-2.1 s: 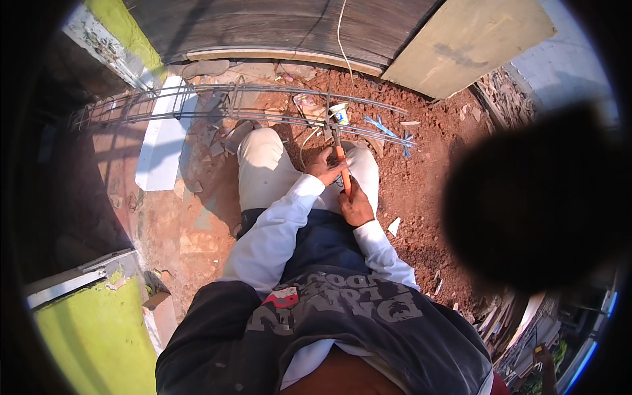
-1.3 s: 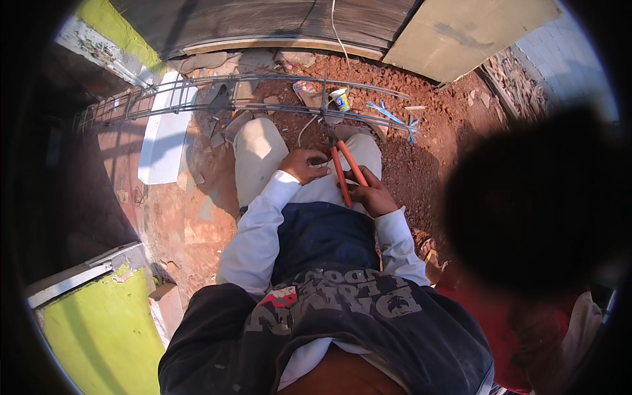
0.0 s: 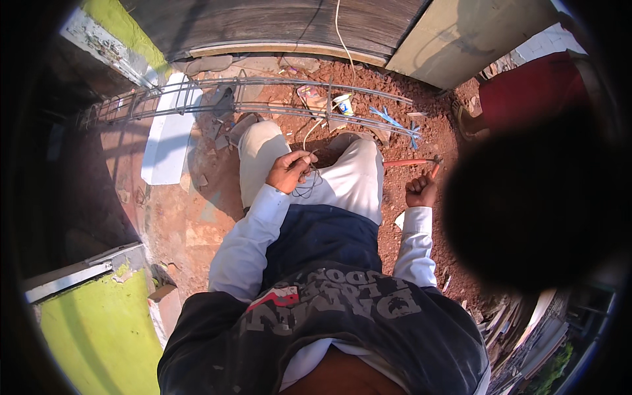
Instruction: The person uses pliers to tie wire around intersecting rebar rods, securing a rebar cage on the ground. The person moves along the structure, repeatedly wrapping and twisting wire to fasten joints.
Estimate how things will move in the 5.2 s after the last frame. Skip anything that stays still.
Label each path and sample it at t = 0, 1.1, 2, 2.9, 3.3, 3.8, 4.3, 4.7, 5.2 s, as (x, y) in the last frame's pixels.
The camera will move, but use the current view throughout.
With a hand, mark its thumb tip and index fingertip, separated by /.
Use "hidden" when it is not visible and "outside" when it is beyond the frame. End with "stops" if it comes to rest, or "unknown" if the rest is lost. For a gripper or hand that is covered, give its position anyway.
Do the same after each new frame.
thin tie wire bundle: (307, 178) (340, 175) (287, 157) (283, 146) (291, 136) (315, 103) (328, 91) stops
left hand: (307, 158)/(314, 160) (341, 174)/(349, 171) (289, 137)/(296, 138) (287, 120)/(292, 121) (298, 107)/(304, 107) (320, 96)/(322, 95) (331, 87)/(329, 91) (331, 94)/(330, 94) (331, 87)/(331, 91)
right hand: (428, 173)/(425, 173) (372, 145)/(367, 149) (336, 93)/(335, 88) (338, 89)/(335, 85) (337, 87)/(334, 80) (338, 83)/(337, 75) (337, 80)/(337, 64) (331, 83)/(331, 84) (334, 77)/(333, 77)

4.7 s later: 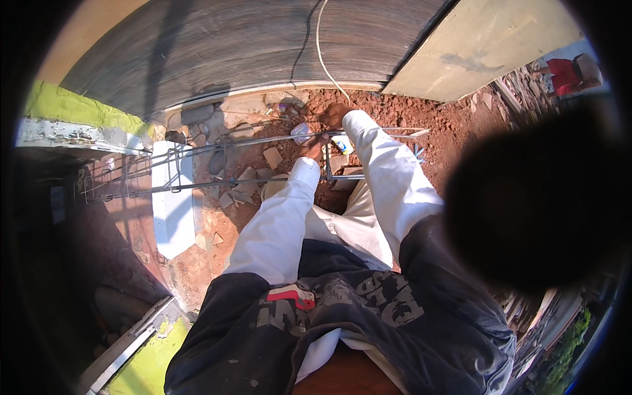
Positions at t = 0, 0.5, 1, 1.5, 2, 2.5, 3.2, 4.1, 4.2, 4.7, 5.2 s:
left hand: (323, 138)/(322, 137) (322, 135)/(323, 137) (322, 135)/(320, 140) (322, 136)/(323, 143) (326, 128)/(322, 140) (323, 131)/(321, 146) (325, 137)/(316, 143) (329, 138)/(322, 143) (329, 139)/(322, 145) (329, 138)/(321, 145) (312, 143)/(310, 141)
right hand: (320, 124)/(321, 122) (322, 118)/(322, 116) (326, 115)/(326, 112) (334, 138)/(331, 132) (338, 148)/(336, 135) (330, 134)/(327, 123) (333, 134)/(327, 132) (328, 132)/(321, 128) (328, 134)/(324, 129) (323, 127)/(325, 124) (325, 131)/(324, 128)

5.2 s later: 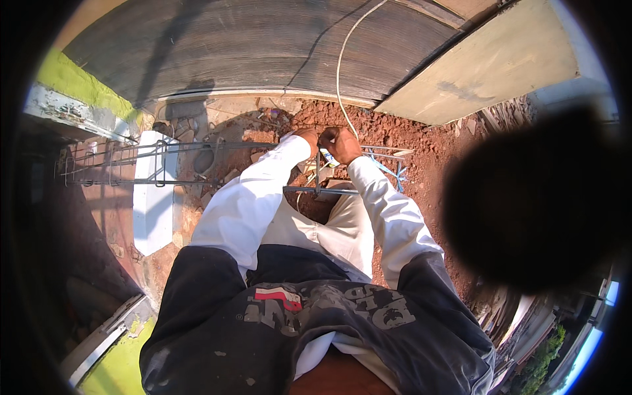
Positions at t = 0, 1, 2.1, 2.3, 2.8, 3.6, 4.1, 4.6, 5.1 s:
thin tie wire bundle: (319, 141) (318, 148) (322, 143) (328, 143) (324, 146) (316, 140) (310, 134) (302, 130) (307, 130)
left hand: (309, 152)/(306, 150) (316, 151)/(313, 140) (323, 153)/(320, 143) (326, 154)/(323, 143) (322, 151)/(317, 141) (314, 155)/(313, 135) (325, 144)/(309, 129) (311, 137)/(306, 127) (308, 133)/(301, 129)
right hand: (324, 141)/(324, 139) (319, 142)/(323, 133) (331, 136)/(326, 129) (334, 134)/(332, 130) (335, 157)/(335, 148) (354, 163)/(357, 156) (371, 242)/(387, 236) (373, 226)/(382, 221) (382, 236)/(384, 240)

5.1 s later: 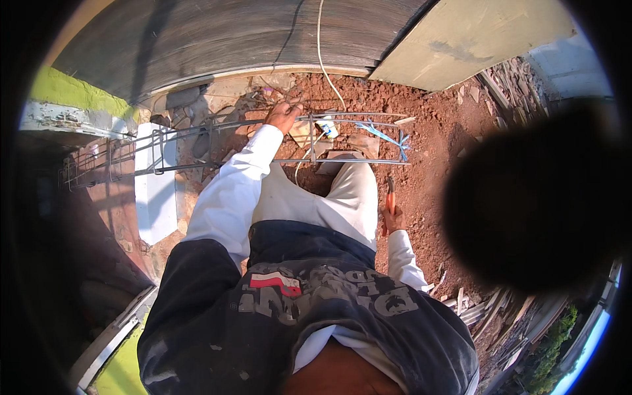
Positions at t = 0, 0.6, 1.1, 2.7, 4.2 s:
orange-handled pliers: (391, 196) (360, 114) (340, 103) (340, 100) (327, 82)
thin tie wire bundle: (293, 104) (298, 110) (303, 109) (311, 109) hidden
left hand: (295, 107)/(288, 104) (299, 103)/(299, 103) (305, 109)/(303, 103) (309, 106)/(310, 103) (341, 92)/(331, 87)
right hand: (384, 208)/(387, 211) (377, 121)/(371, 107) (363, 105)/(349, 89) (361, 100)/(350, 94) (328, 70)/(317, 64)

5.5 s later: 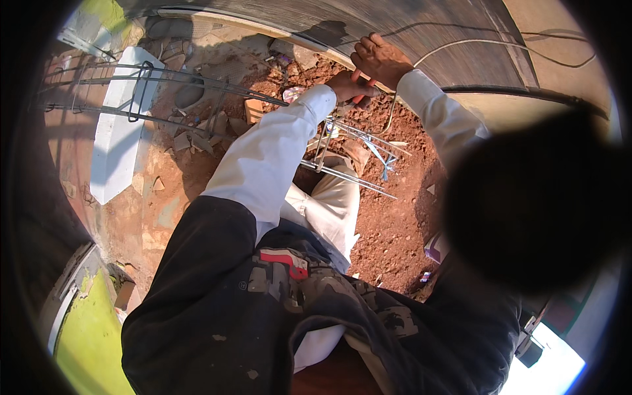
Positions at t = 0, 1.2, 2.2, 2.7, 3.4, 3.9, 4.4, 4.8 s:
orange-handled pliers: (359, 87) (351, 93) (356, 101) (364, 109) (380, 92) (336, 175) (350, 267) (343, 255)
thin tie wire bundle: hidden hidden (327, 109) (325, 103) (284, 93) (283, 133) (336, 242) (318, 249)
left hand: (375, 94)/(370, 87) (375, 92)/(365, 96) (323, 121)/(330, 97) (326, 98)/(333, 89) (288, 97)/(290, 79) (280, 185)/(274, 135) (336, 250)/(336, 237) (323, 257)/(319, 252)
right hand: (368, 66)/(363, 59) (358, 73)/(350, 66) (376, 90)/(378, 84) (397, 129)/(395, 115) (397, 118)/(397, 87) (347, 223)/(350, 178) (351, 291)/(338, 264) (340, 276)/(336, 255)

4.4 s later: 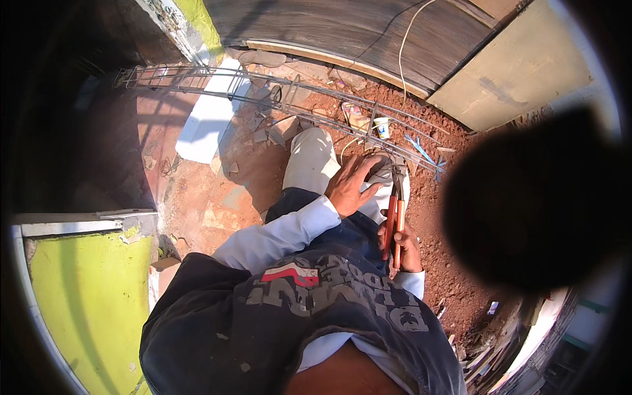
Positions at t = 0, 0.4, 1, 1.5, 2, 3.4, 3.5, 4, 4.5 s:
orange-handled pliers: (396, 209) (392, 210) (369, 202) (355, 186) (268, 131) (136, 99) (135, 79) (97, 76) (97, 80)
thin tie wire bundle: (378, 170) (363, 180) (321, 161) (281, 145) (240, 170) (82, 137) hidden hidden hidden
left hand: (379, 182)/(377, 162) (368, 191)/(364, 185) (327, 162)/(322, 155) (285, 141)/(286, 137) (234, 169)/(241, 169) (78, 140)/(77, 149) (88, 135)/(90, 142) (102, 97)/(105, 93) (94, 108)/(95, 109)
right hand: (398, 235)/(386, 214) (389, 234)/(385, 212) (381, 228)/(366, 201) (351, 208)/(353, 195) (251, 150)/(262, 142) (122, 115)/(132, 113) (121, 95)/(130, 91) (94, 75)/(98, 71) (91, 85)/(97, 78)

